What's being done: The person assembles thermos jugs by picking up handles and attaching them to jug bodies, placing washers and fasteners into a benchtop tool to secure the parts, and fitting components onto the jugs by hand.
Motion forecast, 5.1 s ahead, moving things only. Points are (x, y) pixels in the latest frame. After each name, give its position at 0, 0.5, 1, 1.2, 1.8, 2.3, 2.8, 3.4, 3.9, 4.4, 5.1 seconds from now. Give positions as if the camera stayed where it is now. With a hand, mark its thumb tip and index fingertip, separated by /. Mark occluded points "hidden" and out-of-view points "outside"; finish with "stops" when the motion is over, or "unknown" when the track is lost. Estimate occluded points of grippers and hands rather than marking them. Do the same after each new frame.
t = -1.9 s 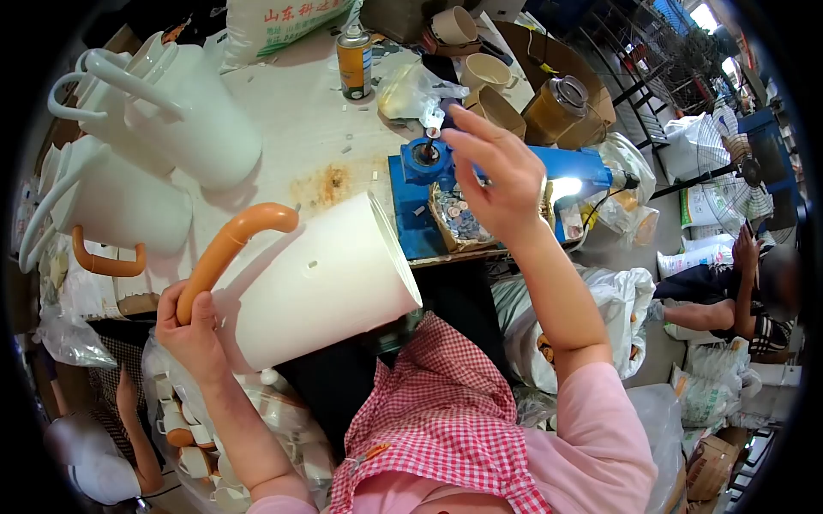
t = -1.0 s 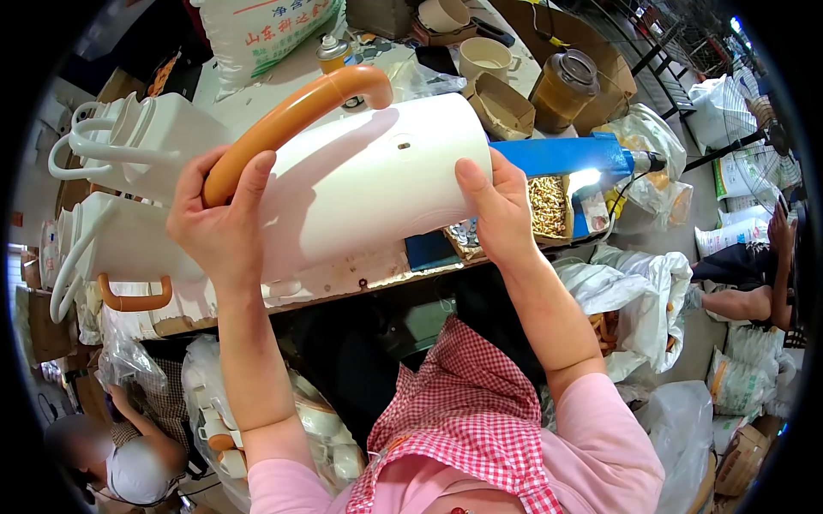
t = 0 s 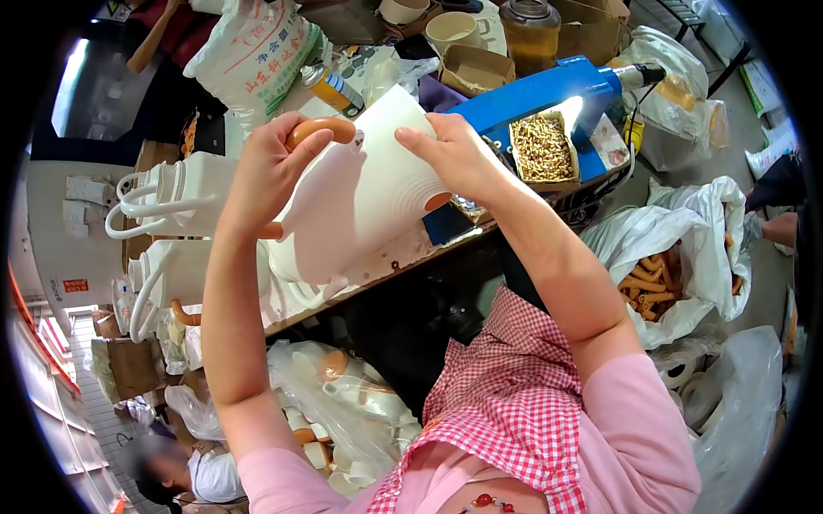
white thermos jug with orange handle: (360, 193) (352, 197) (339, 208) (341, 207) (339, 226) (456, 334) (518, 366) (502, 344) (479, 365) (464, 358) (483, 352)
white round jug base cap: hidden hidden hidden hidden hidden hidden hidden (692, 320) (578, 257) (567, 255) (615, 249)
left hand: (325, 132)/(319, 133) (342, 140)/(340, 142) (346, 145)/(321, 151) (349, 146)/(323, 152) (324, 165)/(336, 166) (383, 367)/(386, 342) (495, 380)/(489, 345) (454, 375)/(450, 340) (460, 403)/(451, 377) (462, 401)/(450, 370) (469, 415)/(460, 386)
right hand: (398, 130)/(398, 143) (400, 128)/(399, 132) (398, 128)/(392, 135) (399, 128)/(393, 136) (429, 128)/(432, 114) (695, 383)/(701, 384) (694, 318)/(702, 322) (683, 373)/(693, 324) (569, 354)/(577, 295) (541, 331)/(556, 294) (562, 181)/(542, 212)

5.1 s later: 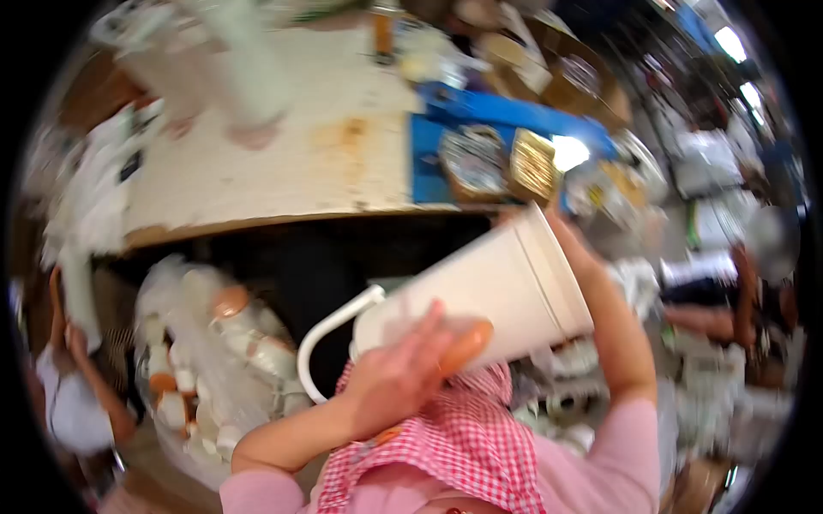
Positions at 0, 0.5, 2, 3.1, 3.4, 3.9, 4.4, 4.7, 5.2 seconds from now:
white thermos jug with orange handle: (463, 306) (120, 190) (119, 168) stops
white thermos jug without side handle: (238, 67) (238, 67) (395, 326) stops
white round jug base cap: (561, 270) (237, 188) (170, 190) stops
small brass rivet: hidden hidden hidden (529, 161) (463, 75) (447, 78) stops
small metal washer: hidden hidden hidden hidden hidden hidden hidden (466, 171) (487, 155)
left hand: (436, 372)/(447, 331) (131, 214)/(130, 193) (342, 311)/(324, 275) (315, 302)/(299, 271) (318, 295)/(304, 262) stops
right hand: (559, 194)/(524, 213) (537, 215)/(507, 228) (534, 265)/(536, 268) (533, 164)/(533, 161) (477, 73)/(472, 70) (452, 69)/(448, 69) (481, 116)/(479, 108) (474, 162)/(472, 157) (488, 162)/(488, 156)

